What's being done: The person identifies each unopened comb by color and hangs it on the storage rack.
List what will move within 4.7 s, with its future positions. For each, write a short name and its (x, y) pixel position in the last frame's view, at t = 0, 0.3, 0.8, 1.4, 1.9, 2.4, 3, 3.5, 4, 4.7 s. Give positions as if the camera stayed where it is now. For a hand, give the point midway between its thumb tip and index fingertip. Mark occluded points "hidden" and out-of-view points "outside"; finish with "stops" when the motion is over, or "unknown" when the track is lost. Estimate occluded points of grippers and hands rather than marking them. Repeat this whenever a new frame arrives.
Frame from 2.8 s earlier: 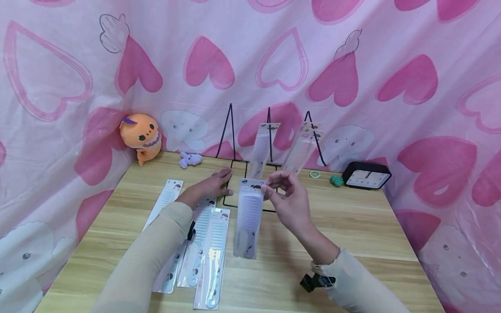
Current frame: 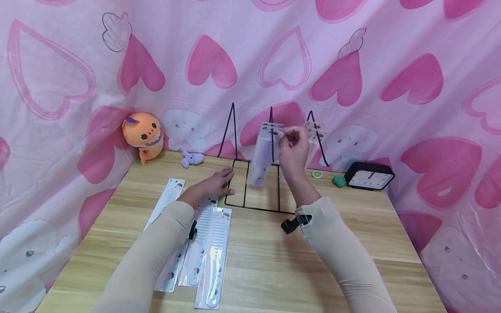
light blue comb in clear packaging: (214, 256) (214, 256) (214, 256) (214, 256) (214, 256) (214, 256) (214, 256) (214, 256) (218, 247) (242, 212)
right hand: (283, 130) (282, 134) (279, 146) (275, 164) (270, 184) (248, 205) (228, 215) (229, 215) (234, 205) (240, 178)

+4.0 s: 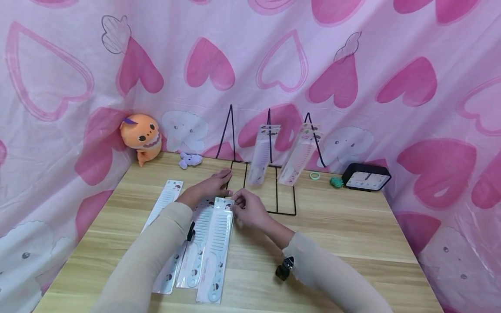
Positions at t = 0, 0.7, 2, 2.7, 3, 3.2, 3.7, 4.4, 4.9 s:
light blue comb in clear packaging: (216, 248) (240, 212) (222, 171) (224, 169) (227, 165) (227, 161) (227, 157) (233, 148) (233, 143)
right hand: (232, 206) (238, 179) (223, 154) (225, 153) (230, 149) (231, 146) (232, 137) (236, 125) (237, 117)

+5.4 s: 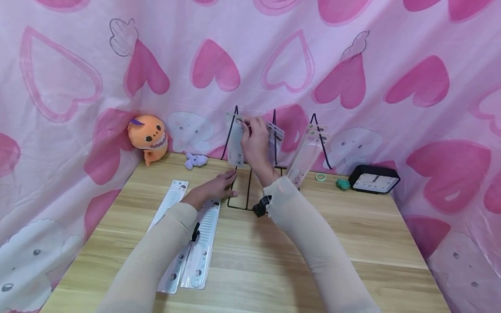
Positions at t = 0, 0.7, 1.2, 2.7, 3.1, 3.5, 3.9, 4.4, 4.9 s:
light blue comb in clear packaging: (166, 208) (166, 208) (166, 208) (166, 208) (166, 208) (166, 208) (166, 208) (166, 208) (160, 224)
left hand: (238, 184) (238, 184) (238, 184) (237, 184) (238, 182) (231, 182) (203, 180) (177, 186) (177, 188)
right hand: (243, 121) (243, 134) (252, 186) (299, 199) stops

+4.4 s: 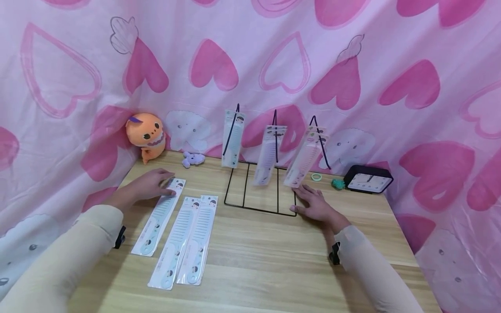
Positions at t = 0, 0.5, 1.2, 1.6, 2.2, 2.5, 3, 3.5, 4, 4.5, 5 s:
light blue comb in clear packaging: (158, 217) (159, 216) (160, 216) (164, 207) (182, 182) (204, 186) (218, 188) (224, 181) (230, 161) (232, 154) (232, 152)
left hand: (174, 184) (174, 186) (175, 174) (171, 159) (174, 143) (189, 151) (201, 155) (207, 148) (215, 129) (217, 122) (218, 121)

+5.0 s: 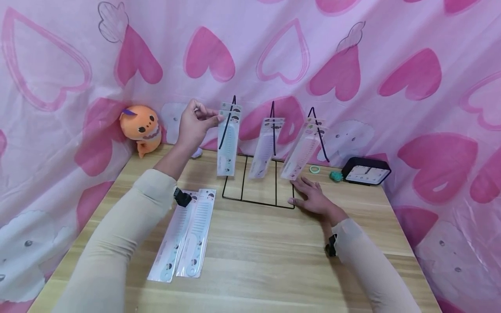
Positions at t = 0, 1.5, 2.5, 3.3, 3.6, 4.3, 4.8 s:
light blue comb in clear packaging: (174, 236) (174, 236) (172, 236) (166, 227) (167, 219) (198, 195) (215, 184)
left hand: (214, 114) (189, 195) (185, 191) (182, 178) (180, 171) (194, 156) (201, 149)

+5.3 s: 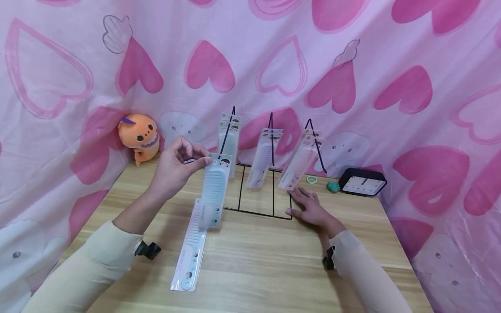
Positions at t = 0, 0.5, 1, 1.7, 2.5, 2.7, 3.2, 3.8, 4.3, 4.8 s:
light blue comb in clear packaging: (214, 190) (220, 181) (226, 164) (228, 159) (224, 156) stops
left hand: (199, 159) (205, 149) (209, 137) (212, 130) (200, 150) (195, 165) (198, 198) (198, 205) (199, 204) (202, 196)

